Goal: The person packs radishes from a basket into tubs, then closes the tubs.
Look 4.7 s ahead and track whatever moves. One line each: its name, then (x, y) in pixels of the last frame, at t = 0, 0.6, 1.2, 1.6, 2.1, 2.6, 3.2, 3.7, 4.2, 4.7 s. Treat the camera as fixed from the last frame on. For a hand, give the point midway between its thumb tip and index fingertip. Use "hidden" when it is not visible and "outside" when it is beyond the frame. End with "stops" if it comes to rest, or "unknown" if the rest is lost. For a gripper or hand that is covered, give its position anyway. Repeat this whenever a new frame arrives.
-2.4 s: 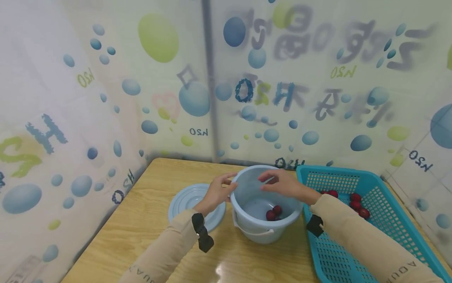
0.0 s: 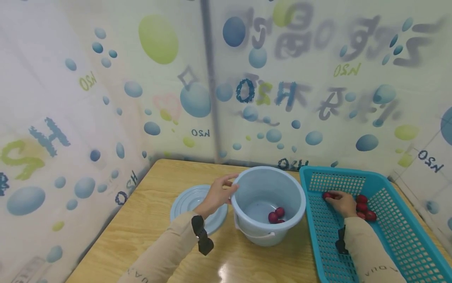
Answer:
red radish: (327, 197) (325, 200) (325, 200) (326, 201) (330, 186) (318, 177) (285, 177) (262, 185) (253, 187) (255, 190)
right hand: (327, 197) (325, 200) (323, 200) (324, 199) (326, 183) (315, 174) (280, 175) (258, 182) (248, 186) (251, 188)

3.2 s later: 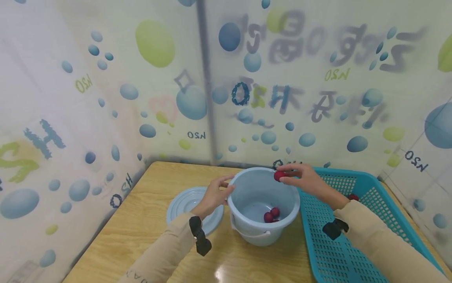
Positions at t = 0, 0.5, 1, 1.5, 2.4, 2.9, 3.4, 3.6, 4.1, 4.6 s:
red radish: (280, 176) (258, 184) (249, 186) (251, 189) (242, 210) stops
right hand: (275, 174) (254, 183) (244, 186) (247, 189) (251, 195) (261, 172) (310, 163) (323, 169) (326, 187) (325, 193)

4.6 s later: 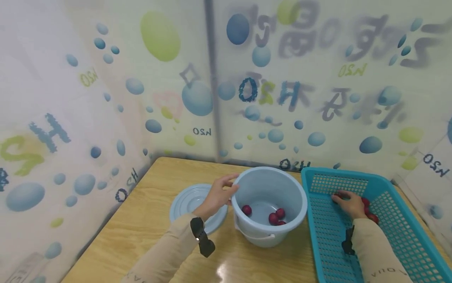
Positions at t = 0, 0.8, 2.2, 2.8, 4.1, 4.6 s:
red radish: (338, 197) (335, 200) (318, 171) (275, 174) (257, 195) (258, 215)
right hand: (334, 195) (334, 200) (314, 167) (270, 172) (252, 194) (255, 195)

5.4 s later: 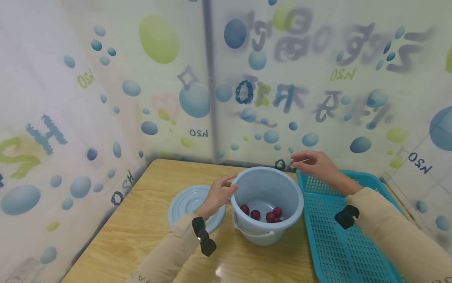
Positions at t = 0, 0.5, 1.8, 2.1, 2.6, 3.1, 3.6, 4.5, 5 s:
red radish: (354, 216) (354, 216) (354, 216) (354, 216) (353, 217) (353, 217) (353, 209) (332, 183) (310, 173)
right hand: (288, 162) (336, 182) (350, 213) (351, 215) (349, 215) (348, 216) (346, 209) (326, 182) (303, 172)

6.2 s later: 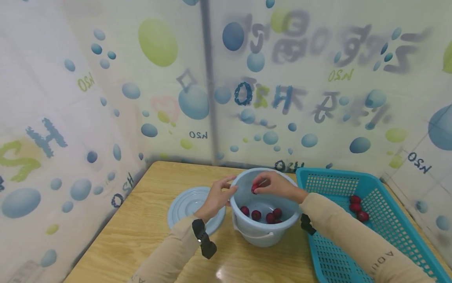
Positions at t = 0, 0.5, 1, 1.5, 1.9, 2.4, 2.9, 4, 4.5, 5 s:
red radish: (255, 189) (253, 196) (259, 195) (265, 206) stops
right hand: (250, 188) (248, 196) (253, 195) (256, 191) (266, 175) (316, 161) (353, 183) (360, 211) stops

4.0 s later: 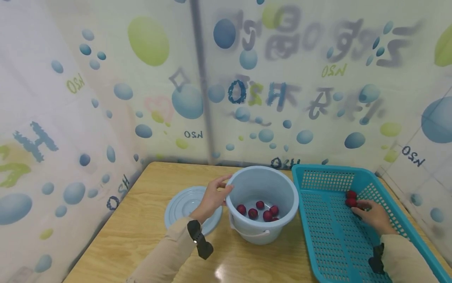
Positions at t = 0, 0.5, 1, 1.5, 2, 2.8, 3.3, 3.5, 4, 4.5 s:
red radish: (360, 209) (359, 210) (356, 209) (353, 213) (352, 213) (349, 203) (334, 184) (320, 178) (279, 177) (254, 188)
right hand: (355, 206) (353, 209) (353, 209) (353, 211) (349, 212) (343, 201) (329, 184) (315, 177) (273, 176) (248, 187)

